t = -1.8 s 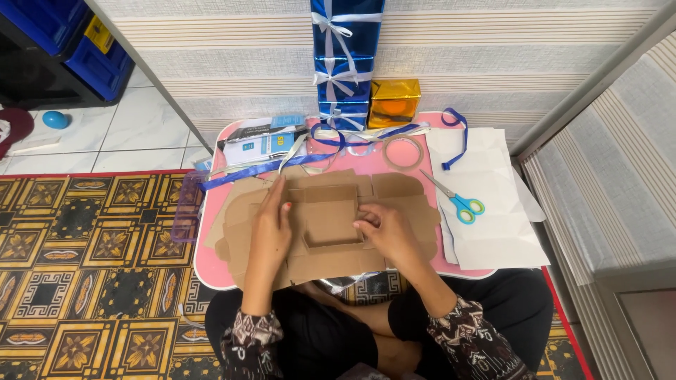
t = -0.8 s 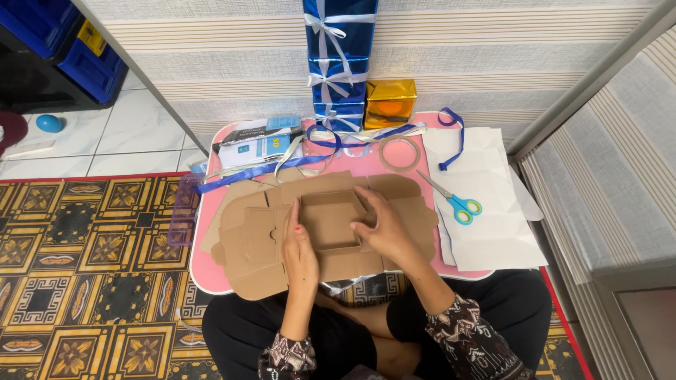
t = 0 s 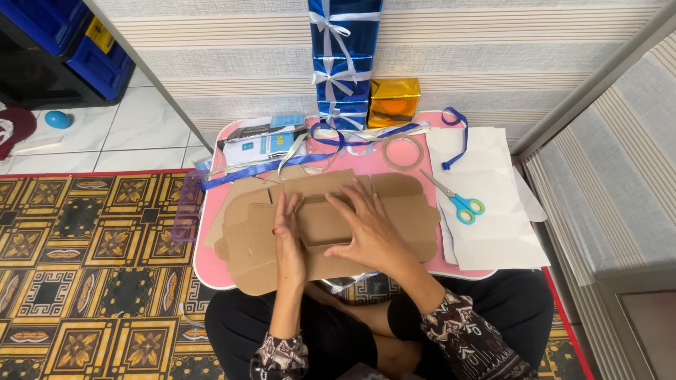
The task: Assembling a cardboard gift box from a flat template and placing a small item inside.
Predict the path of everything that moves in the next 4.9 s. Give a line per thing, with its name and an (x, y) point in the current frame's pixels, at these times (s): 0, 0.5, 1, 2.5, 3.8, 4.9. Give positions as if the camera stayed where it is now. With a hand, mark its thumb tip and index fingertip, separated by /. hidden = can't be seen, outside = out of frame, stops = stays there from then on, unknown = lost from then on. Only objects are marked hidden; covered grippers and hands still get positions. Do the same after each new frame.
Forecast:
left hand: (270, 228)/(282, 193) (257, 234)/(238, 221) (265, 238)/(255, 222) (304, 233)/(272, 223) (317, 236)/(305, 208) (316, 231)/(307, 205)
right hand: (323, 258)/(327, 196) (326, 257)/(327, 196) (328, 261)/(328, 194) (328, 198)/(309, 168) (333, 200)/(314, 187) (332, 195)/(323, 201)

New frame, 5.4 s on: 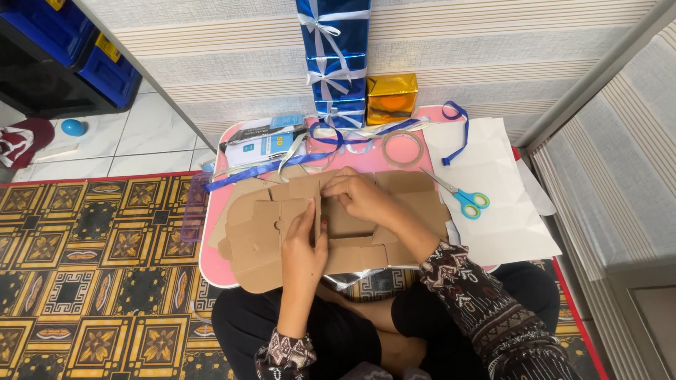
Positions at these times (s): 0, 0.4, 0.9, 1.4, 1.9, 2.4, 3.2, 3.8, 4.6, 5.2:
brown cardboard gift box: (353, 215) (356, 218) (354, 218) (362, 208) (360, 206) (362, 206) (361, 204) (337, 199) (350, 201) (345, 205)
left hand: (325, 225)/(314, 200) (348, 257)/(320, 196) (338, 233)/(318, 195) (321, 227)/(314, 195) (317, 225)/(317, 206) (335, 239)/(327, 197) (317, 226)/(326, 213) (348, 260)/(331, 251) (373, 245)/(360, 213) (324, 210)/(333, 199)
right hand: (339, 194)/(325, 201) (342, 193)/(332, 200) (341, 200)/(336, 197) (337, 262)/(333, 241) (338, 241)/(331, 208) (340, 240)/(338, 231) (353, 233)/(357, 234) (371, 228)/(372, 216) (372, 217)/(368, 193) (367, 199)/(360, 195)

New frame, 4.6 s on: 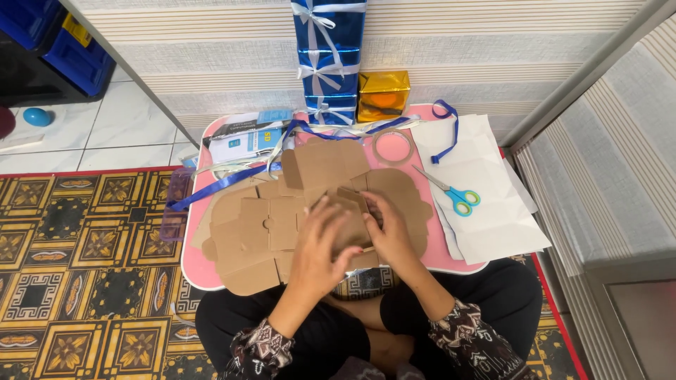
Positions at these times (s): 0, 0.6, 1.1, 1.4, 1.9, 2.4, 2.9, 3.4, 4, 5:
left hand: (365, 246)/(351, 213) (313, 210)/(322, 199) (314, 210)/(322, 202) (316, 206)/(304, 190) (315, 205)/(270, 176) (316, 206)/(284, 178) (315, 207)/(307, 206) (319, 204)/(311, 205) (322, 203)/(314, 201) (324, 200)/(314, 193)
right hand: (362, 216)/(358, 193) (357, 198)/(349, 194) (354, 197)/(349, 196) (354, 193)/(351, 188) (353, 192)/(372, 152) (356, 200)/(371, 150) (359, 196)/(369, 157) (354, 197)/(362, 185) (356, 196)/(369, 176) (358, 191)/(369, 178)

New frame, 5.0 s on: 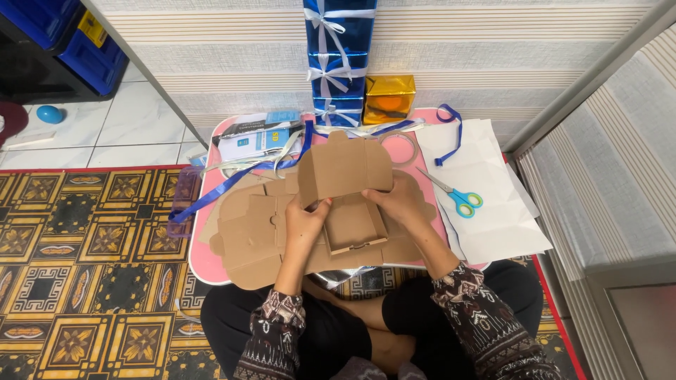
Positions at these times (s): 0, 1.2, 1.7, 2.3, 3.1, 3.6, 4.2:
left hand: (332, 201)/(322, 194) (330, 205)/(323, 206) (327, 197)/(322, 194) (319, 198)/(321, 218) (324, 197)/(323, 208) (328, 195)/(327, 203) (328, 194)/(330, 202)
right hand: (365, 193)/(376, 180) (365, 193)/(381, 178) (365, 194)/(382, 177) (363, 195)/(382, 176) (363, 193)/(388, 173) (367, 198)/(383, 173) (296, 150)/(291, 151)

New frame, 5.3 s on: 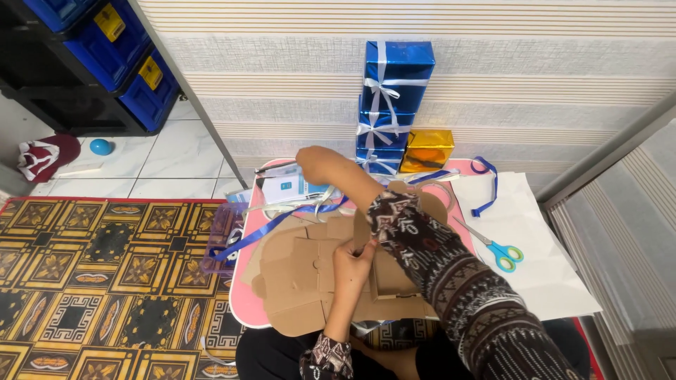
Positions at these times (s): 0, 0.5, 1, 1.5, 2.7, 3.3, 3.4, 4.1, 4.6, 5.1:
brown cardboard gift box: (389, 259) (394, 239) (381, 237) stops
packet of white socks with blue label: (297, 186) (340, 172) (463, 205) (446, 248) (444, 257) (485, 234) (473, 254) (436, 268) (439, 272) (442, 264)
left hand: (370, 241)/(372, 254) (366, 239)/(365, 245) (357, 236)/(353, 237) stops
right hand: (308, 171)/(305, 168) (386, 179)/(366, 164) (505, 225)/(484, 212) (462, 246)/(465, 224) (452, 236)/(453, 210) (486, 242)/(497, 232) (469, 262)/(474, 259) (442, 313)/(430, 282) (436, 300)/(433, 282) (448, 293)/(442, 271)

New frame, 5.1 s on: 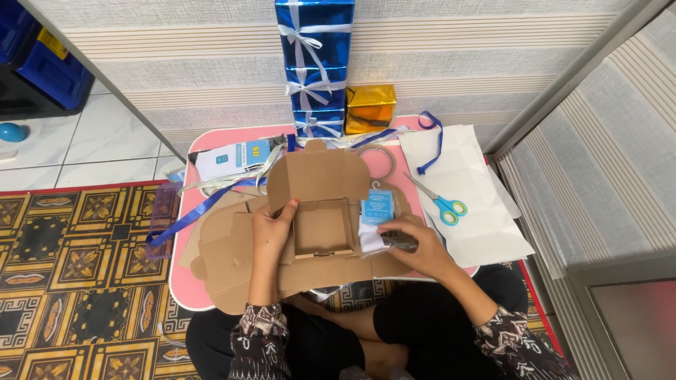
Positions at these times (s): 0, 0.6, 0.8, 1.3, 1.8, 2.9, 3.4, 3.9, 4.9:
packet of white socks with blue label: (378, 222) (377, 221) (378, 217) (381, 228) (381, 215) (383, 208) (379, 204) (375, 205) (353, 227)
right hand: (388, 249)/(381, 228) (389, 245)/(376, 229) (389, 234)/(380, 221) (385, 292)/(379, 240) (374, 260)/(364, 231) (373, 218)/(372, 206) (361, 211)/(366, 189) (356, 199)/(366, 173) (360, 228)/(355, 208)

